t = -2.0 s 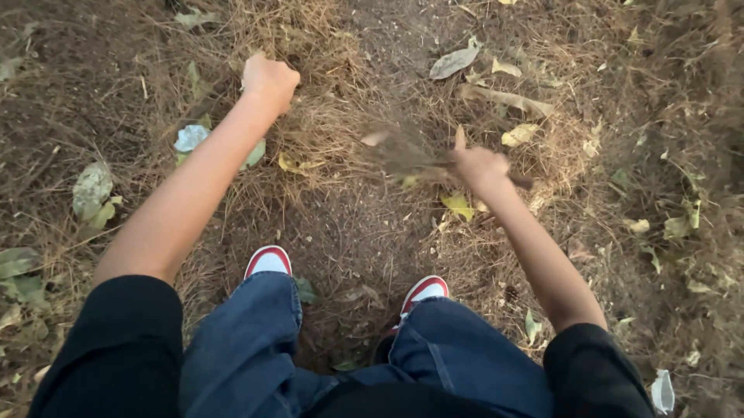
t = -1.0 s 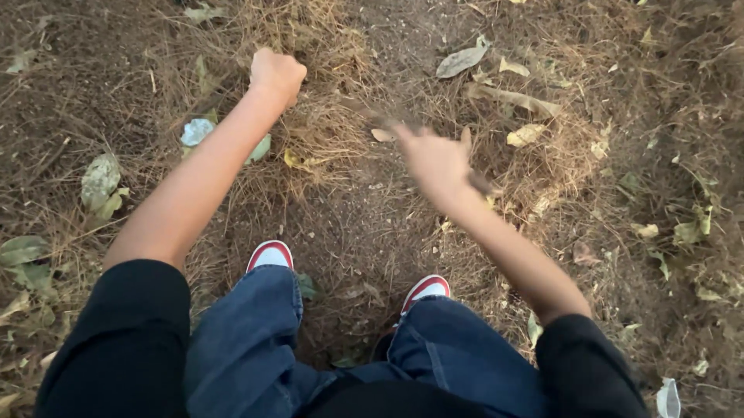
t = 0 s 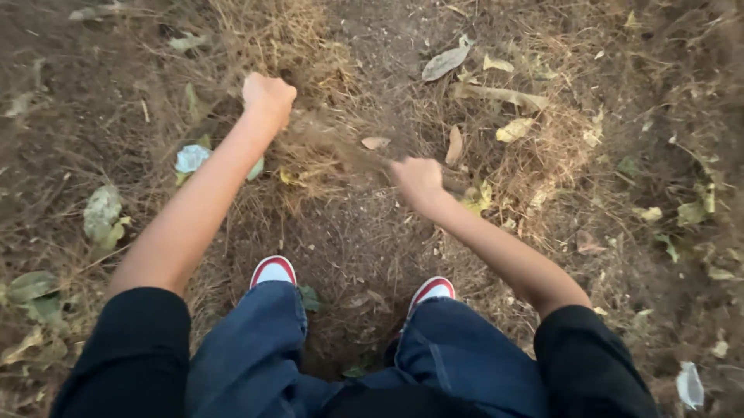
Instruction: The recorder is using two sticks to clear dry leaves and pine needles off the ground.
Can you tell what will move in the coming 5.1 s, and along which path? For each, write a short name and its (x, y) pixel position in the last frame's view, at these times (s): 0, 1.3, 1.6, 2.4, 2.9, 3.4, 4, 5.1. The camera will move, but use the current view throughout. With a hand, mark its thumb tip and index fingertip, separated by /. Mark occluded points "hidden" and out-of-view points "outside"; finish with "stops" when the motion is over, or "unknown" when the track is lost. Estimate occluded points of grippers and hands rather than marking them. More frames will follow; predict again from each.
long brown stick: (389, 170) (350, 160) (352, 161) (384, 177) (334, 155) (434, 174) (448, 162) (357, 146)
short dark stick: hidden (265, 96) (222, 122) (210, 126) (205, 125) (230, 129) (230, 122) (221, 122)
small tan oval leaf: (374, 143) (374, 143) (374, 143) (374, 143) (374, 143) (374, 143) (410, 138) (406, 138)
clump of dry pine needles: (320, 137) (300, 119) (296, 120) (313, 135) (299, 111) (312, 116) (312, 116) (305, 113)
left hand: (280, 112)/(278, 106) (259, 111)/(244, 122) (249, 139)/(249, 144) (254, 143)/(258, 145) (264, 151)/(268, 156) stops
right hand: (399, 174)/(382, 159) (357, 165)/(333, 143) (361, 169)/(339, 148) (390, 185)/(368, 164) (354, 165)/(327, 141) (430, 171)/(427, 163) (443, 172)/(449, 158) (364, 162)/(347, 137)

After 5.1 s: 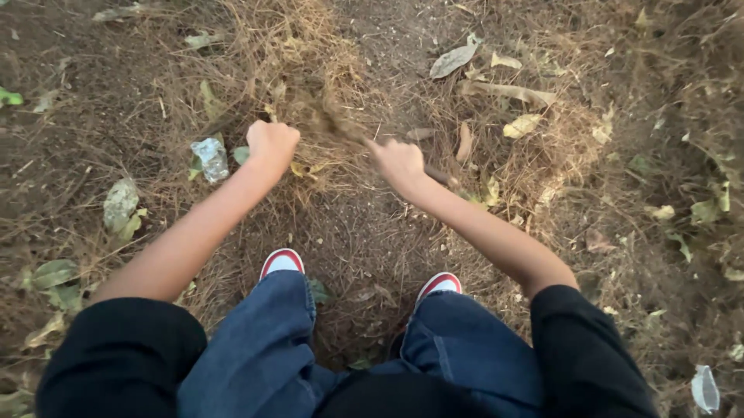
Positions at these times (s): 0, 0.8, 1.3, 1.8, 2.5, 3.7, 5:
long brown stick: (370, 143) (401, 156) (371, 76) (423, 156) (443, 152) (385, 118) (385, 118)
short dark stick: (238, 118) (241, 124) (237, 123) (234, 121) (237, 114) (229, 117) (223, 116)
clump of dry pine needles: (320, 110) (323, 101) (323, 101) (337, 114) (333, 112) (347, 86) (327, 111)
right hand: (377, 159)/(361, 134) (399, 160)/(396, 154) (372, 88)/(370, 78) (416, 172)/(417, 162) (429, 160)/(444, 157) (390, 127)/(381, 117) (389, 117)/(380, 108)

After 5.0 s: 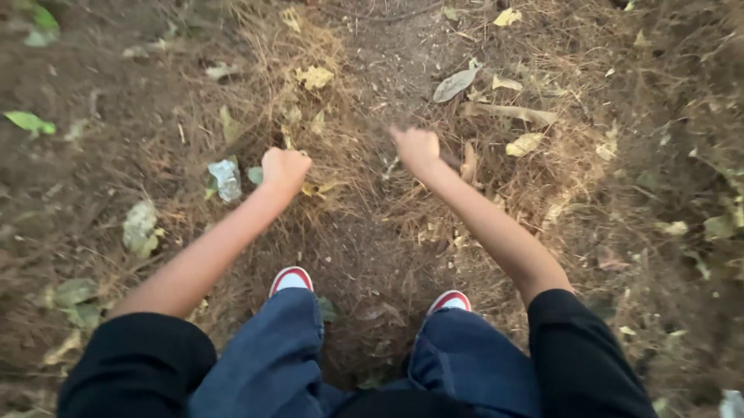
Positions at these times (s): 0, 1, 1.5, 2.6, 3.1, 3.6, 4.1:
long brown stick: (401, 139) (499, 193) (594, 143) (602, 160) (451, 185) (561, 143) (388, 163)
clump of dry pine needles: (346, 134) (439, 173) (515, 125) (566, 109) (575, 128) stops
right hand: (405, 139)/(396, 130) (512, 199)/(499, 180) (610, 152)/(608, 154) (614, 165)/(608, 163) (443, 186)/(437, 180) (567, 153)/(565, 147) (396, 169)/(370, 156)

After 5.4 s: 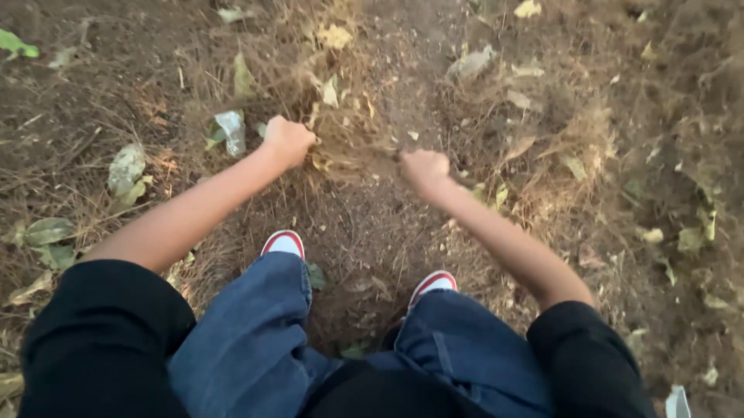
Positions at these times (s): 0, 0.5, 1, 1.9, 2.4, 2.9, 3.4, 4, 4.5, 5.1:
long brown stick: (401, 157) (382, 144) (456, 149) (375, 127) (410, 161) (362, 136) (398, 115) (448, 148) (421, 160) (385, 139)
pale yellow narrow leaf: hidden hidden hidden hidden hidden hidden (371, 116) (389, 124) stops
left hand: (297, 153)/(297, 152) (277, 120)/(277, 123) (274, 127)/(281, 131) (276, 115)/(284, 112) (286, 118)/(283, 110) (287, 117)/(288, 109) (288, 123)/(287, 117) (287, 123)/(290, 123) (287, 127)/(289, 128) (283, 124)/(286, 129)
right hand: (410, 167)/(410, 160) (383, 150)/(367, 133) (447, 149)/(444, 146) (387, 136)/(359, 113) (416, 167)/(407, 160) (370, 145)/(345, 127) (403, 124)/(381, 100) (434, 155)/(454, 153) (419, 167)/(418, 163) (396, 154)/(385, 129)

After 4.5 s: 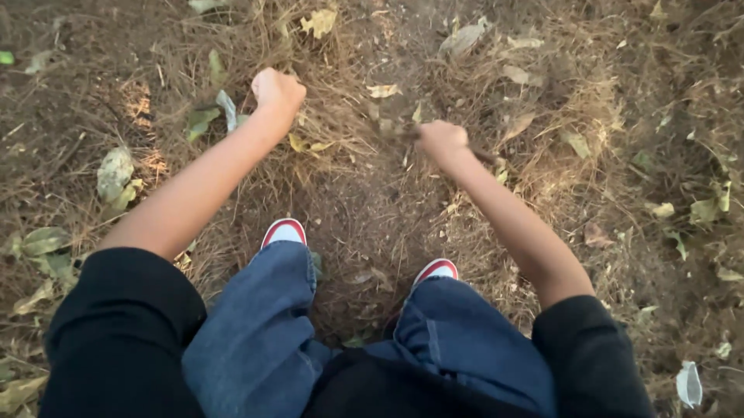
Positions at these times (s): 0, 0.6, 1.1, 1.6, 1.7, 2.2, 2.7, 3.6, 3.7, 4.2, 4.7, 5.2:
long brown stick: (421, 132) (382, 112) (397, 92) (451, 133) (455, 123) (417, 124) (392, 104) (408, 121) (406, 146) (388, 159) (503, 82) (437, 168)
pale yellow narrow leaf: (384, 91) (390, 92) (401, 73) stops
right hand: (419, 141)/(419, 136) (395, 128)/(381, 102) (408, 102)/(388, 78) (448, 140)/(452, 135) (451, 125)/(452, 125) (418, 133)/(409, 122) (403, 112)/(389, 94) (410, 121)/(396, 113) (409, 144)/(397, 136) (397, 163)/(370, 149) (490, 84)/(493, 83) (440, 175)/(420, 163)

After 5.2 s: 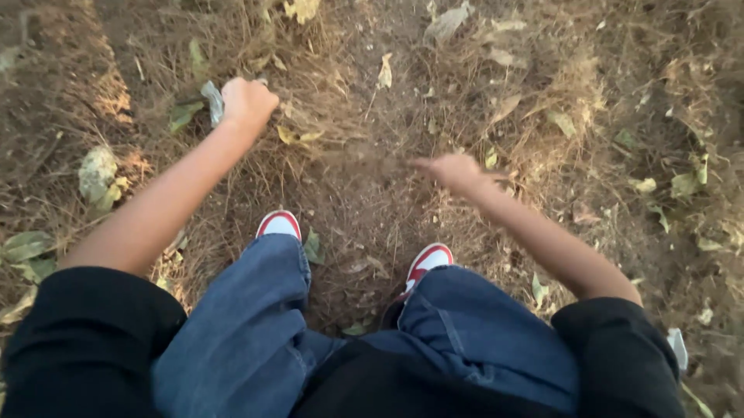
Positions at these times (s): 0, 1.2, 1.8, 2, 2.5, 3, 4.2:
long brown stick: (424, 165) (490, 124) (495, 106) (451, 164) (477, 106) (479, 123) (493, 118)
right hand: (428, 171)/(407, 160) (522, 143)/(502, 120) (507, 124)/(493, 108) (453, 173)/(439, 160) (482, 115)/(482, 112) (482, 131)/(472, 117) (491, 122)/(481, 99)

